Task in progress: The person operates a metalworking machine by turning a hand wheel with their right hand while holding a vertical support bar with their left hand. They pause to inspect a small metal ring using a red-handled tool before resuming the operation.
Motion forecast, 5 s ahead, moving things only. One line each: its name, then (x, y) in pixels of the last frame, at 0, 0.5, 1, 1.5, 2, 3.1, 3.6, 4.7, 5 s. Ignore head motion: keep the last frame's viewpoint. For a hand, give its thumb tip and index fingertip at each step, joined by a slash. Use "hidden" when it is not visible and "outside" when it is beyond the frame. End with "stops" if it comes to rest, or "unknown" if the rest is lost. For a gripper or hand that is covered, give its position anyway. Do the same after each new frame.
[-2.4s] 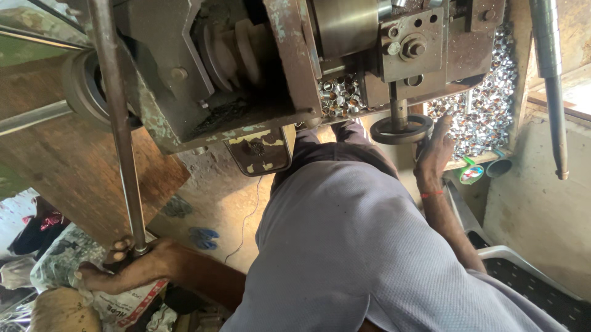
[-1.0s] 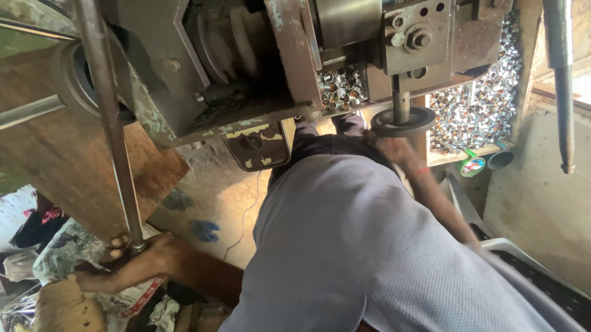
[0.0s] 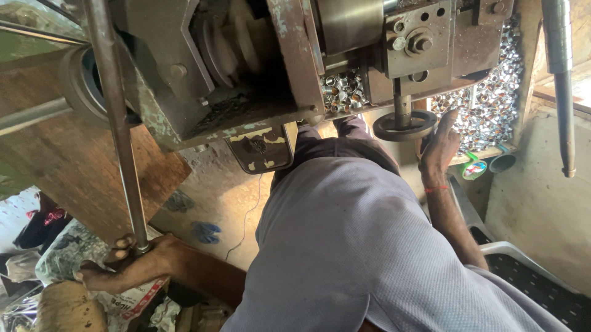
left hand: (81, 276)/(83, 258) (82, 273)/(85, 253) (94, 277)/(87, 258) (79, 276)/(83, 255) (86, 273)/(90, 255) (87, 270)/(84, 249) (85, 279)/(80, 257) (85, 269)/(83, 251) (87, 270)/(81, 251)
right hand: (456, 112)/(428, 138) (387, 132)/(389, 139) (385, 129)/(384, 123) (411, 128)/(405, 125) (454, 115)/(424, 127) (381, 142)/(381, 145) (406, 140)/(396, 143) (447, 118)/(424, 139) (392, 128)/(390, 130)

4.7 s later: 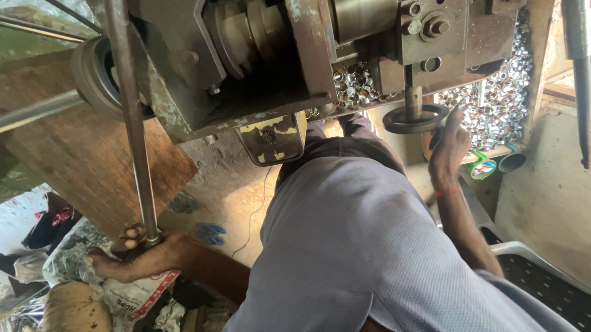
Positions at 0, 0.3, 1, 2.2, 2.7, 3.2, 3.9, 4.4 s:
left hand: (91, 262)/(89, 244) (93, 262)/(87, 245) (117, 243)/(93, 257) (96, 268)/(87, 249) (101, 263)/(84, 248) (93, 268)/(88, 249) stops
right hand: (453, 112)/(429, 134) (397, 124)/(395, 127) (391, 128)/(390, 129) (457, 112)/(431, 136) (422, 138)/(415, 141) (388, 129)/(389, 126) (455, 110)/(424, 112) (469, 105)/(440, 131)

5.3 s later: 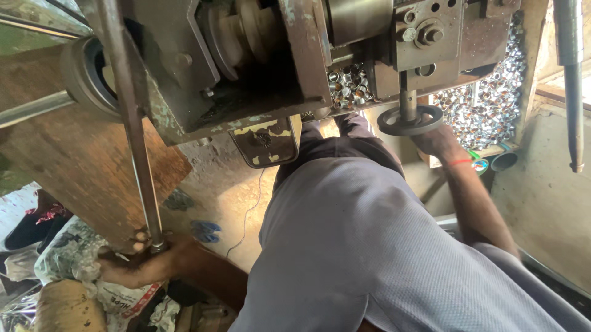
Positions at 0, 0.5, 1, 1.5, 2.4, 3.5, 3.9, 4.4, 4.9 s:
left hand: (130, 239)/(104, 257) (107, 269)/(89, 252) (93, 268)/(88, 250) (128, 248)/(93, 265) (137, 232)/(104, 265) (117, 255)/(88, 258) (127, 250)/(91, 261) (94, 272)/(88, 250) (90, 271)/(92, 249)
right hand: (405, 126)/(399, 121) (419, 124)/(415, 114) (459, 109)/(428, 113) (459, 111)/(433, 135) (405, 123)/(401, 117) (464, 106)/(433, 125) (417, 127)/(404, 137) (390, 148)/(390, 141) (392, 140)/(386, 138)

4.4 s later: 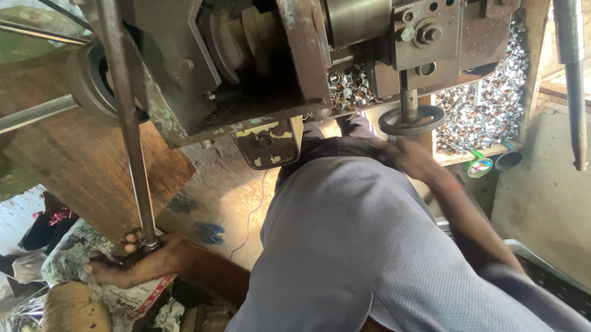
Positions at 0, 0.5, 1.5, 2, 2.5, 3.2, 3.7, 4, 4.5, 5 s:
left hand: (98, 272)/(92, 250) (94, 272)/(96, 249) (94, 269)/(92, 249) (87, 267)/(89, 248) (121, 260)/(100, 253) (90, 272)/(94, 252) stops
right hand: (393, 148)/(393, 141) (394, 139)/(389, 138) (469, 104)/(443, 132) (400, 121)/(400, 120) (404, 128)/(396, 120) (397, 136)/(394, 136) (463, 107)/(440, 135) (444, 117)/(422, 138) (421, 142)/(415, 150) (385, 130)/(387, 125)

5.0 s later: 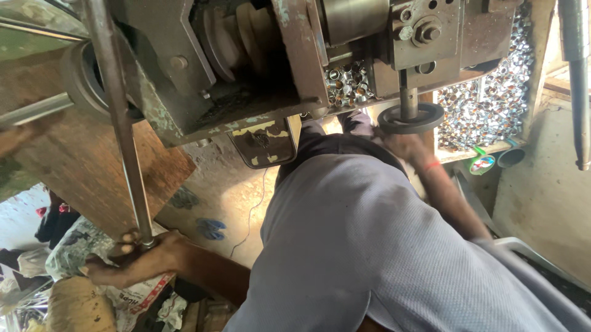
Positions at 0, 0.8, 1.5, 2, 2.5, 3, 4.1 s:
dark metal hand wheel: (410, 118) (414, 122) (412, 121) (396, 119) (409, 119) (410, 116) (405, 118)
long steel lever bar: (120, 110) (126, 110) (114, 109) (71, 139) (87, 122) (102, 106) (111, 106)
left hand: (92, 270)/(93, 253) (91, 268)/(92, 250) (87, 268)/(87, 251) (66, 242)/(68, 226) unknown
right hand: (385, 130)/(388, 125) (463, 110)/(434, 121) (391, 135)/(393, 133) (373, 147)/(369, 141) (394, 141)/(388, 138) (430, 116)/(409, 129) (423, 131)/(416, 130)

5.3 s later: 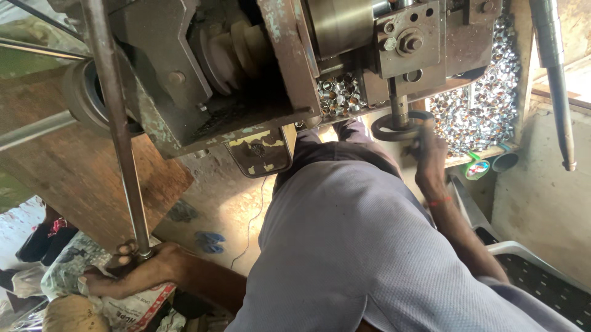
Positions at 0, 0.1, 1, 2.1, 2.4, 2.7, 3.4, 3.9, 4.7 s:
dark metal hand wheel: (403, 125) (403, 125) (401, 122) (373, 161) stops
long steel lever bar: (118, 118) (118, 118) (111, 119) (141, 147) (153, 154) (155, 152) (153, 164) (152, 152) (152, 150)
small shiny metal ring: (413, 75) (413, 75) (413, 75) (413, 75) (413, 75) (390, 79) (415, 11) (446, 45) (376, 80)
left hand: (86, 280)/(87, 264) (86, 280)/(86, 265) (80, 279)/(79, 260) (182, 234)/(168, 221) (207, 223)/(178, 210) (209, 223)/(181, 211) (211, 230)/(183, 218) (212, 224)/(184, 213) (211, 219)/(184, 208)
right hand: (428, 124)/(406, 136) (444, 112)/(415, 122) (404, 131)/(397, 124) (414, 126)/(429, 129) (379, 104)/(409, 78) (389, 89)/(399, 75) (419, 22)/(432, 0) (474, 51)/(447, 55) (381, 88)/(393, 77)

